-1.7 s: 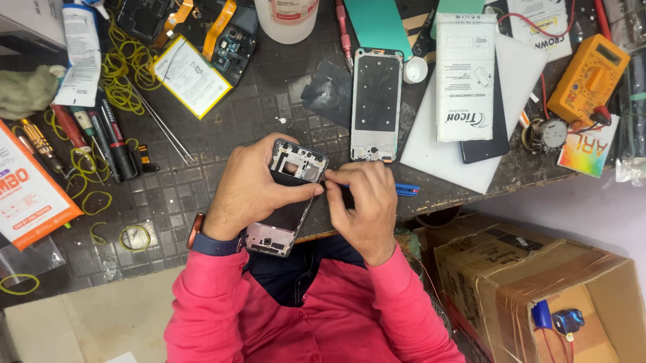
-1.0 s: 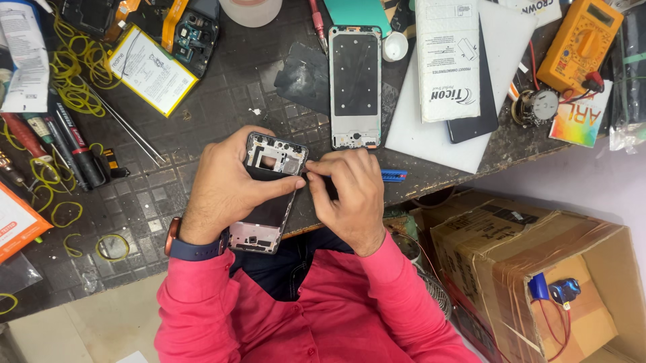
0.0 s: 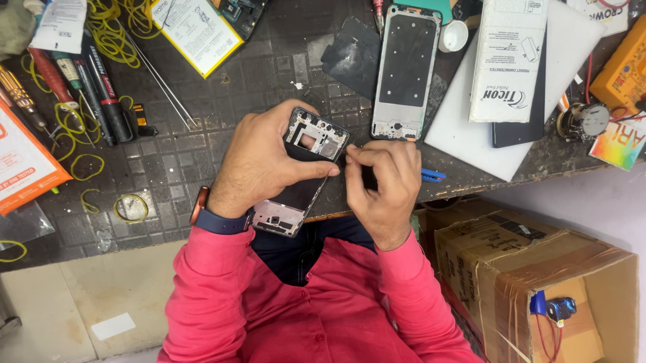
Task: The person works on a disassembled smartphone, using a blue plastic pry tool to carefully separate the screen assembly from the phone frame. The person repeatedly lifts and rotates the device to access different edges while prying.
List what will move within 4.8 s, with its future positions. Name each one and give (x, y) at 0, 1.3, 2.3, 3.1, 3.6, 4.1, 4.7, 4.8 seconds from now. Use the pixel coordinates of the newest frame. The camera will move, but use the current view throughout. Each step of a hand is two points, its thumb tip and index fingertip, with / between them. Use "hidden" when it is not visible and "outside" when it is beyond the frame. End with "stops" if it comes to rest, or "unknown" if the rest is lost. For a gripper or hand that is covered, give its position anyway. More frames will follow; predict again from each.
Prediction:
light-blue smartphone frame with black centre panel: (300, 173) (298, 167) (295, 172) (286, 177) (286, 175) (282, 184) (294, 219) (302, 221)
blue pry tool with flat blade: (426, 174) (432, 166) (428, 168) (413, 150) (413, 153) (383, 178) (389, 225) (393, 226)
left hand: (338, 172)/(314, 121) (332, 151)/(303, 109) (321, 148)/(299, 116) (316, 162)/(311, 119) (315, 160)/(312, 117) (309, 172)/(286, 134) (326, 212)/(297, 197) (330, 213)/(307, 200)
right hand: (351, 156)/(356, 156) (359, 152)/(364, 151) (354, 153)/(359, 152) (339, 138)/(344, 135) (338, 142)/(342, 138) (346, 164)/(355, 158) (340, 202)/(346, 195) (346, 202)/(352, 197)

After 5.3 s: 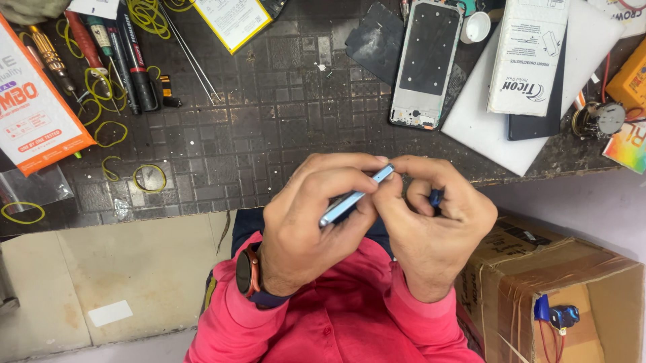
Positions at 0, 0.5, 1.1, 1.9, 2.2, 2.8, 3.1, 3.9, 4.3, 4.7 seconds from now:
light-blue smartphone frame with black centre panel: (355, 198) (353, 197) (350, 226) (362, 220) (367, 221) (370, 221) (376, 221) (382, 232) (343, 231) (347, 232)
blue pry tool with flat blade: (435, 198) (448, 199) (430, 229) (472, 231) (467, 228) (468, 214) (468, 218) (457, 208) (474, 204) (467, 230)
left hand: (376, 187)/(361, 175) (386, 191)/(357, 174) (384, 220)/(339, 175) (399, 220)/(361, 194) (402, 217)/(375, 199) (403, 215)/(375, 195) (401, 213)/(381, 196) (405, 223)/(385, 211) (390, 221)/(324, 203) (396, 226)/(336, 203)
right hand: (390, 174)/(395, 166) (399, 180)/(402, 173) (440, 183)/(426, 192) (411, 208)/(425, 197) (412, 206)/(421, 198) (416, 199)/(422, 190) (414, 194)/(421, 195) (417, 189)/(419, 186) (456, 199)/(442, 204) (407, 203)/(420, 188)

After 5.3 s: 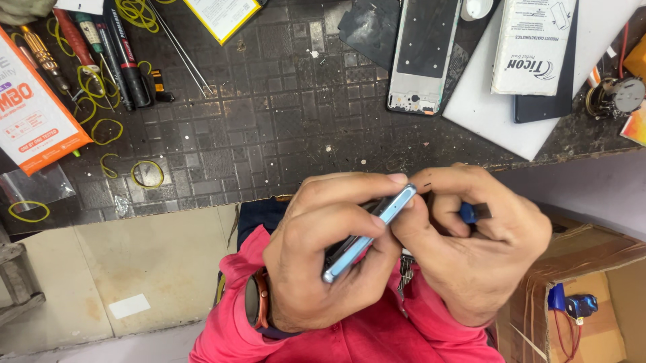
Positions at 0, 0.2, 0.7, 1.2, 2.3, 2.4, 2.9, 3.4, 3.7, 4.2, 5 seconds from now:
light-blue smartphone frame with black centre panel: (367, 234) (373, 234) (347, 227) (344, 231) (352, 215) (356, 213) (353, 213) (357, 206) (365, 205) (357, 206) (362, 235)
blue pry tool with flat blade: (468, 213) (461, 212) (462, 198) (477, 212) (475, 208) (467, 208) (467, 198) (469, 198) (455, 201) (473, 191) (489, 195)
left hand: (393, 216)/(365, 213) (392, 220)/(373, 214) (391, 218)/(334, 201) (369, 220)/(309, 181) (389, 213)/(346, 190) (390, 208)/(348, 191) (390, 215)/(346, 184) (390, 206)/(351, 182) (394, 197)/(362, 181) (393, 205)/(351, 178) (390, 217)/(351, 163)
right hand: (405, 193)/(417, 184) (410, 190)/(415, 187) (429, 183)/(429, 180) (450, 185)/(449, 190) (413, 182)/(424, 173) (408, 179)/(419, 170) (414, 181)/(417, 171) (411, 178)/(420, 169) (411, 168)/(423, 163) (417, 173)/(420, 163) (467, 154)/(455, 194)

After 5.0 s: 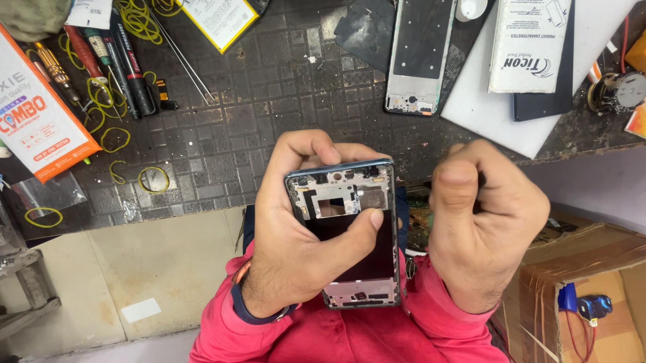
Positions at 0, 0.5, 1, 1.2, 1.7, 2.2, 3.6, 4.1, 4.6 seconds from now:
light-blue smartphone frame with black centre panel: (348, 234) (347, 230) (347, 227) (346, 221) (349, 203) (345, 210) (343, 193) (339, 206) (342, 207)
blue pry tool with flat blade: (474, 192) (485, 194) (465, 216) (456, 215) (449, 213) (456, 194) (444, 180) (448, 202) (446, 195)
left hand: (377, 216)/(336, 164) (371, 206)/(330, 150) (371, 203)/(325, 149) (373, 202)/(323, 163) (381, 198)/(336, 177) (376, 194)/(329, 167) (364, 189)/(323, 172) (358, 192)/(305, 167) (362, 196)/(310, 172)
right hand: (448, 152)/(441, 191) (448, 155)/(437, 167) (410, 196)/(415, 182) (398, 197)/(405, 184) (396, 192)/(404, 184) (412, 171)/(414, 166) (402, 150)/(408, 148) (399, 179)/(402, 171) (417, 166)/(415, 173)

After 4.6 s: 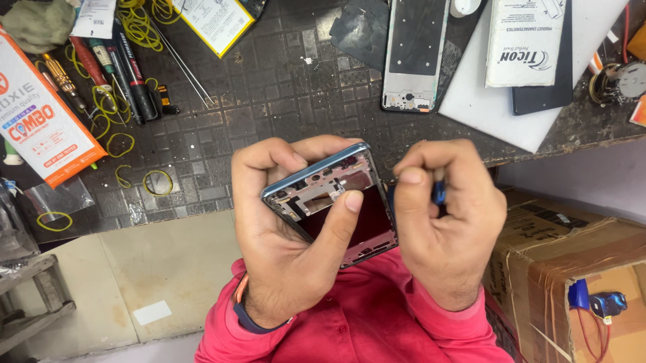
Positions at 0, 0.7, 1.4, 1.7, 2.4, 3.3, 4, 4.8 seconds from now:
light-blue smartphone frame with black centre panel: (333, 207) (335, 198) (328, 190) (315, 172) (310, 160) (315, 190) (314, 208) (302, 205)
blue pry tool with flat blade: (438, 193) (443, 196) (445, 189) (440, 204) (431, 233) (437, 208) (431, 206) (428, 196)
left hand: (354, 195)/(301, 173) (361, 193)/(316, 181) (328, 170)/(275, 147) (297, 142)/(255, 122) (272, 135)/(234, 112) (306, 196)/(273, 187) (313, 225)/(274, 242) (302, 224)/(267, 249)
right hand: (409, 164)/(407, 171) (388, 175)/(396, 168) (413, 168)/(413, 166) (432, 210)/(415, 205) (400, 230)/(402, 227) (411, 178)/(410, 185) (390, 182)/(396, 180) (381, 177)/(385, 167)

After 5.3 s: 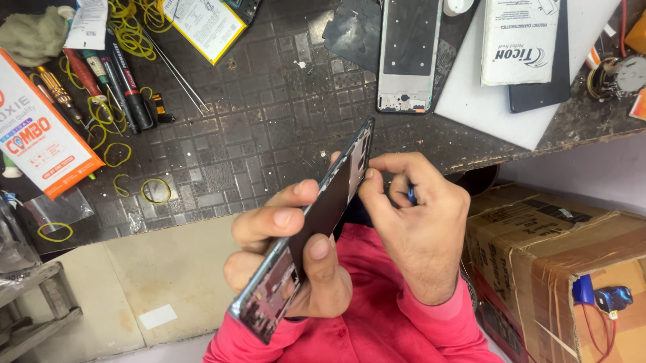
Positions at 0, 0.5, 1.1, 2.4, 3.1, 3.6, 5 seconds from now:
light-blue smartphone frame with black centre panel: (315, 220) (318, 224) (262, 177) (280, 191) (260, 177) (269, 174) (282, 190)
blue pry tool with flat blade: (412, 195) (403, 186) (429, 193) (414, 201) (423, 199) (429, 197) hidden
left hand: (316, 230)/(284, 248) (319, 235)/(289, 254) (246, 185)/(210, 170) (280, 203)/(245, 216) (254, 183)/(224, 187) (255, 182)/(238, 202) (273, 199)/(241, 186)
right hand: (370, 172)/(376, 167) (364, 171)/(370, 169) (408, 169)/(393, 174) (383, 172)/(389, 170) (419, 173)/(407, 178) (396, 163)/(395, 158) (399, 154)/(390, 157)

